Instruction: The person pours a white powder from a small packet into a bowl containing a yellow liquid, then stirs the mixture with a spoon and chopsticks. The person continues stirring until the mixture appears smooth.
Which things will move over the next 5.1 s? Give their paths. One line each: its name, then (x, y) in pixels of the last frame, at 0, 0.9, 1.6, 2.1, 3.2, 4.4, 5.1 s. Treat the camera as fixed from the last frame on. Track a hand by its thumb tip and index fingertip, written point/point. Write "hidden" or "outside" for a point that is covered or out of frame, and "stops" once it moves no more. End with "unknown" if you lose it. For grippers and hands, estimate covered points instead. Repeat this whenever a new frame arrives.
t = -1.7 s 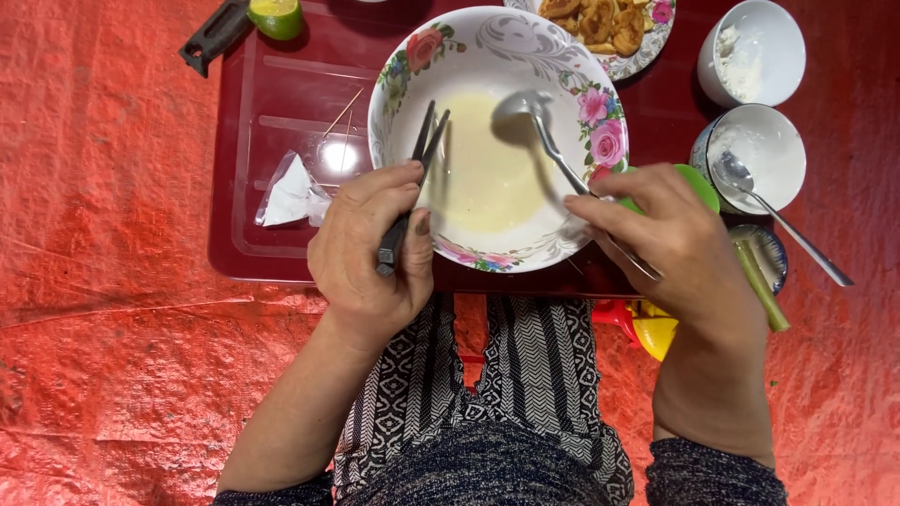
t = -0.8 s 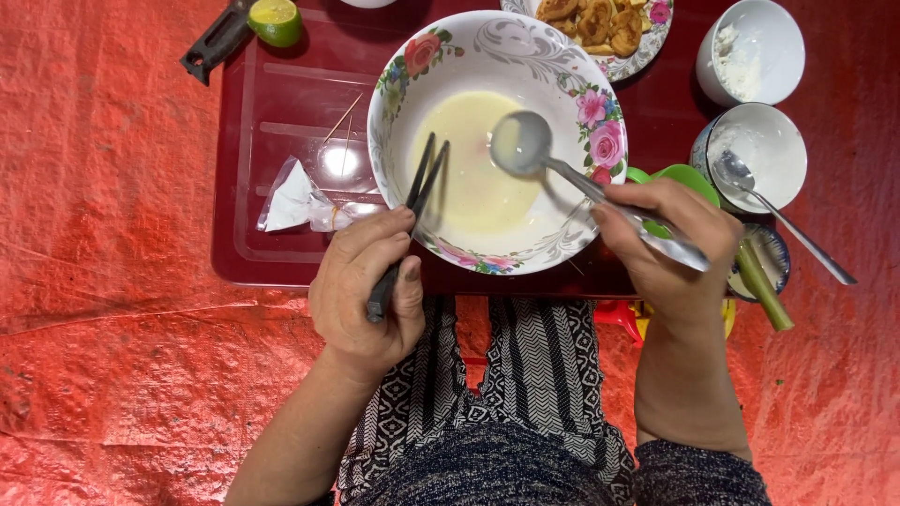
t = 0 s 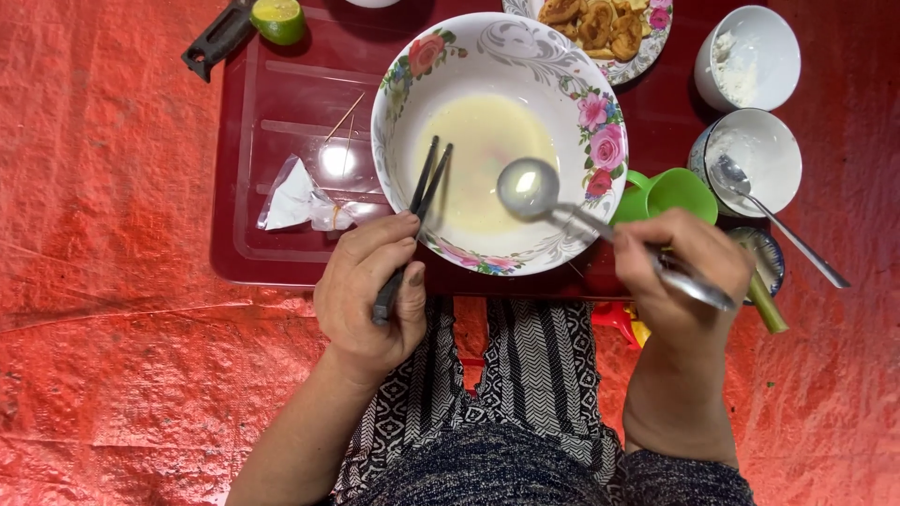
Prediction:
metal ladle: (598, 226) (607, 244) (559, 166) (592, 181) (579, 182) (564, 161) (600, 206)
pair of black chopsticks: (415, 225) (419, 228) (403, 221) (396, 229) (394, 239) (399, 236) (404, 240)
left hand: (417, 267)/(413, 246) (427, 270)/(416, 251) (412, 265)/(405, 247) (398, 281)/(392, 258) (394, 299)/(389, 273) (404, 288)/(397, 268) (399, 302)/(393, 279)
right hand: (634, 229)/(623, 242) (624, 251)/(624, 258) (559, 179)/(573, 171) (606, 206)/(599, 191) (634, 241)/(635, 218) (572, 197)/(581, 172) (662, 202)/(639, 201)

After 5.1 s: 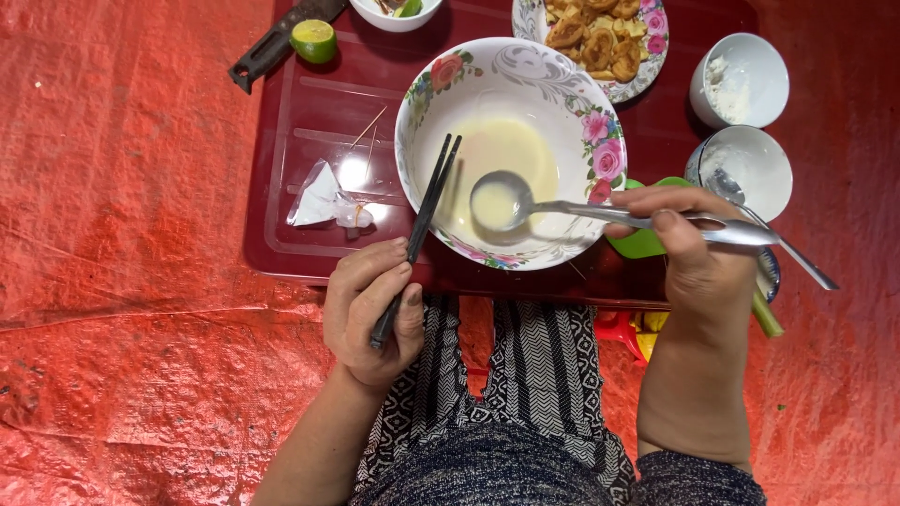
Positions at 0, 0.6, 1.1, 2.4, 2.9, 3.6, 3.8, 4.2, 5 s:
metal ladle: (598, 212) (699, 144) (770, 121) (521, 156) (547, 260) (554, 273) (506, 225) (572, 214) (500, 246)
pair of black chopsticks: (419, 235) (424, 256) (445, 290) (403, 245) (409, 239) (424, 237) (408, 226) (414, 235) (432, 237)
left hand: (413, 291)/(408, 270) (422, 315)/(419, 291) (453, 332)/(451, 312) (407, 315)/(407, 292) (411, 300)/(413, 278) (430, 282)/(432, 263) (415, 280)/(417, 260) (421, 285)/(421, 262) (441, 277)/(439, 260)
right hand: (654, 208)/(634, 208) (783, 180)/(764, 167) outside/(863, 180) (531, 182)/(530, 167) (560, 295)/(553, 282) (563, 303)/(562, 280) (513, 252)/(513, 234) (585, 233)/(584, 223) (477, 302)/(499, 262)

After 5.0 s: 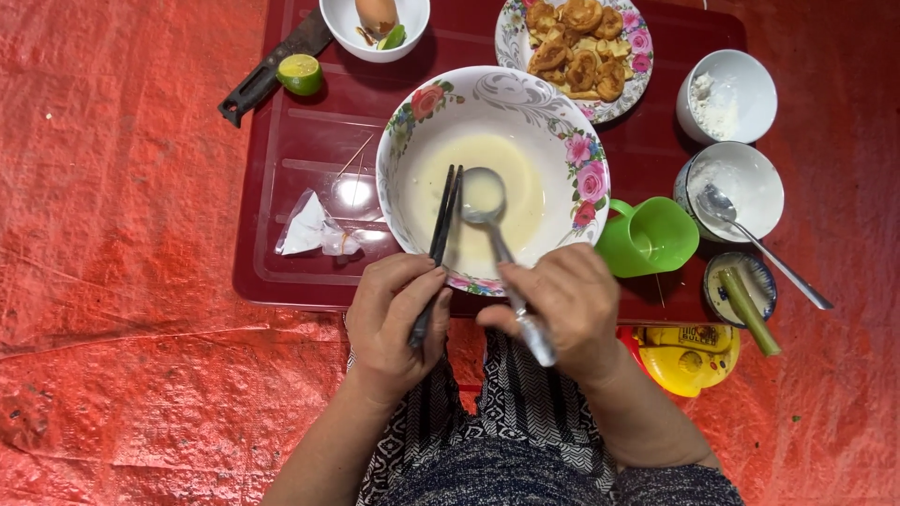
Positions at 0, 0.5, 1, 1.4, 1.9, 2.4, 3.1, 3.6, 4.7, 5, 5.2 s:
metal ladle: (503, 257) (478, 285) (497, 281) (493, 281) (485, 281) (461, 276) (389, 187) (396, 233) (441, 234) (412, 194) (385, 235)
pair of black chopsticks: (437, 250) (478, 237) (509, 232) (519, 223) (593, 242) (572, 229) (560, 263) (552, 285) (519, 240) (533, 243) (531, 267)
left hand: (447, 289)/(445, 272) (484, 265)/(495, 258) (508, 257)/(518, 240) (515, 255)/(506, 259) (462, 294)/(497, 279) (491, 319)/(487, 304) (393, 176)/(387, 185) (394, 227)/(393, 225) (454, 248)/(444, 240) (444, 209)/(438, 205) (410, 250)/(411, 245)
right hand: (482, 312)/(503, 273) (505, 391)/(513, 294) (512, 300)/(506, 272) (516, 291)/(505, 254) (620, 277)/(610, 252) (585, 264)/(573, 239) (580, 282)/(584, 273) (574, 293)/(579, 292) (554, 260)/(540, 242) (561, 256)/(551, 241) (547, 267)/(536, 265)

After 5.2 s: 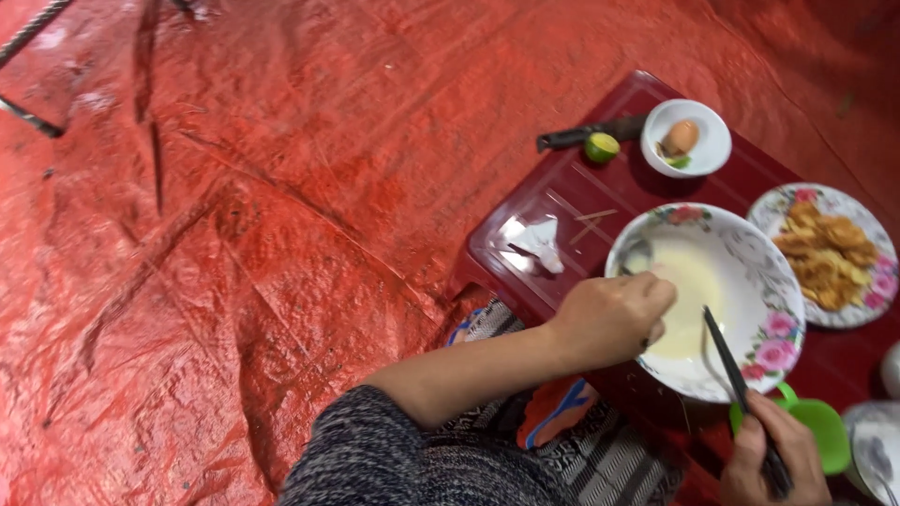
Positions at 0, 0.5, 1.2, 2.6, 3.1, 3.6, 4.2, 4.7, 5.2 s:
metal ladle: (636, 285) (693, 305) (640, 292) (697, 360) (656, 297) (706, 355) (653, 318) (714, 351) (646, 337)
pair of black chopsticks: (742, 395) (749, 376) (700, 351) (783, 429) (724, 350) (771, 406) (711, 369) (765, 391) (714, 388)
left hand: (648, 309)/(652, 306) (699, 316)/(690, 309) (647, 311)/(644, 307) (714, 373)/(685, 364) (664, 310)/(644, 305) (736, 376)/(697, 359) (646, 351)/(633, 341) (709, 373)/(687, 370) (641, 368)/(626, 362)
right hand: (760, 407)/(751, 397) (751, 401)/(744, 386) (691, 384)/(693, 364) (792, 455)/(793, 442) (719, 371)/(716, 358) (779, 425)/(766, 406) (710, 387)/(702, 372) (762, 401)/(759, 390) (715, 404)/(705, 388)

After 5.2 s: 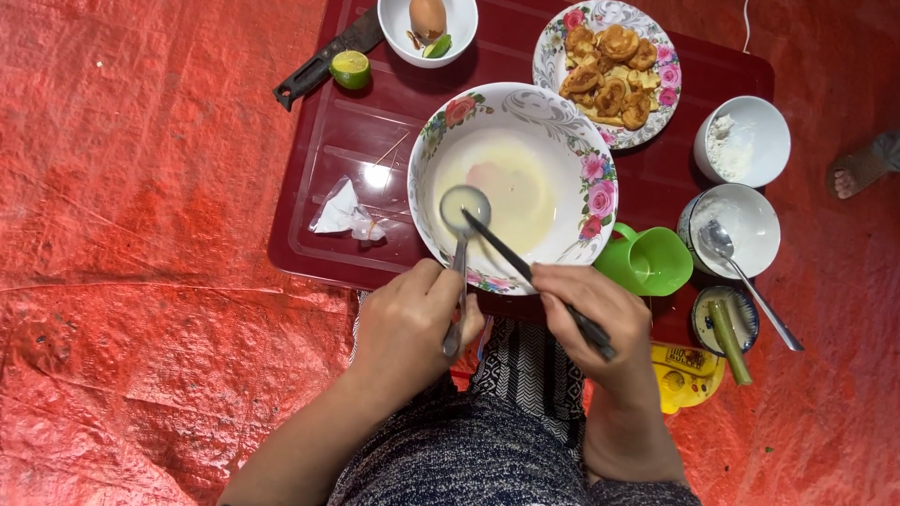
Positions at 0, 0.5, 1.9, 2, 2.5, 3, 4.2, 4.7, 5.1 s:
metal ladle: (460, 263) (526, 238) (470, 197) (484, 197) (505, 231) (461, 238) (486, 197) (493, 231) (438, 233)
pair of black chopsticks: (534, 280) (592, 263) (586, 279) (595, 283) (641, 296) (647, 289) (633, 294) (643, 290) (631, 289)
left hand: (468, 297)/(454, 298) (528, 265)/(512, 265) (470, 240)/(475, 231) (482, 233)/(489, 230) (493, 255)/(497, 240) (437, 264)/(447, 254) (482, 231)/(494, 217) (476, 240)/(484, 244) (408, 242)/(414, 240)
right hand: (541, 295)/(527, 285) (597, 275)/(585, 261) (595, 303)/(590, 287) (605, 304)/(601, 288) (669, 325)/(665, 308) (686, 320)/(680, 303) (673, 323)/(664, 308) (690, 327)/(682, 310) (685, 330)/(675, 312)

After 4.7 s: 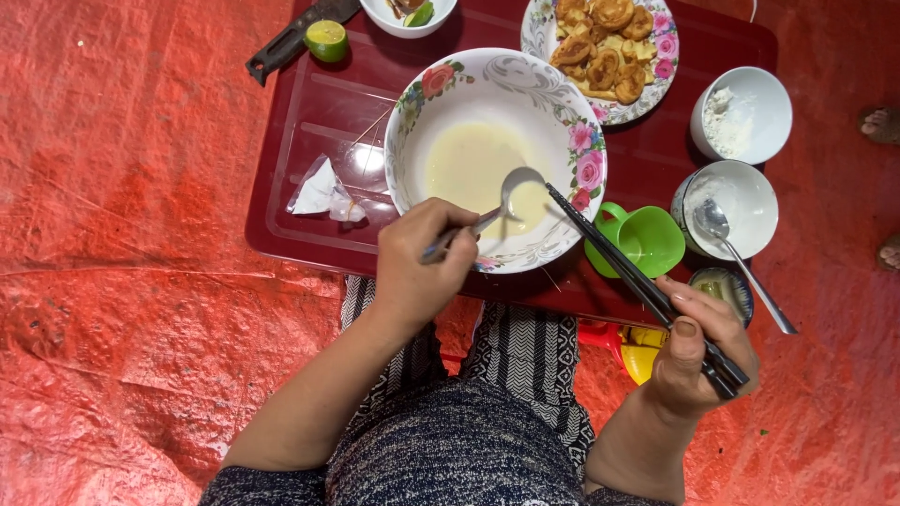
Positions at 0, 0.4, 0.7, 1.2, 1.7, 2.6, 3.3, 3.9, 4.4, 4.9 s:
metal ladle: (482, 221) (424, 224) (372, 212) (394, 216) (424, 199) (436, 176) (452, 201) (432, 225) (421, 220) (422, 220)
pair of black chopsticks: (637, 281) (625, 280) (607, 278) (577, 280) (529, 223) (512, 209) (538, 251) (564, 246) (545, 231) (516, 251)
left hand: (464, 230)/(473, 234) (392, 233)/(399, 231) (338, 248)/(343, 239) (386, 269)/(394, 248) (422, 239)/(433, 231) (435, 194)/(431, 190) (455, 225)/(450, 223) (434, 262)/(438, 257) (425, 260)/(431, 253) (425, 265)/(429, 255)
right hand: (684, 320)/(677, 301) (678, 322)/(670, 303) (664, 323)/(660, 304) (617, 318)/(609, 304) (530, 243)/(529, 233) (523, 232)/(517, 221) (548, 275)/(543, 259) (564, 265)/(560, 255) (547, 256)/(542, 241) (517, 274)/(510, 261)

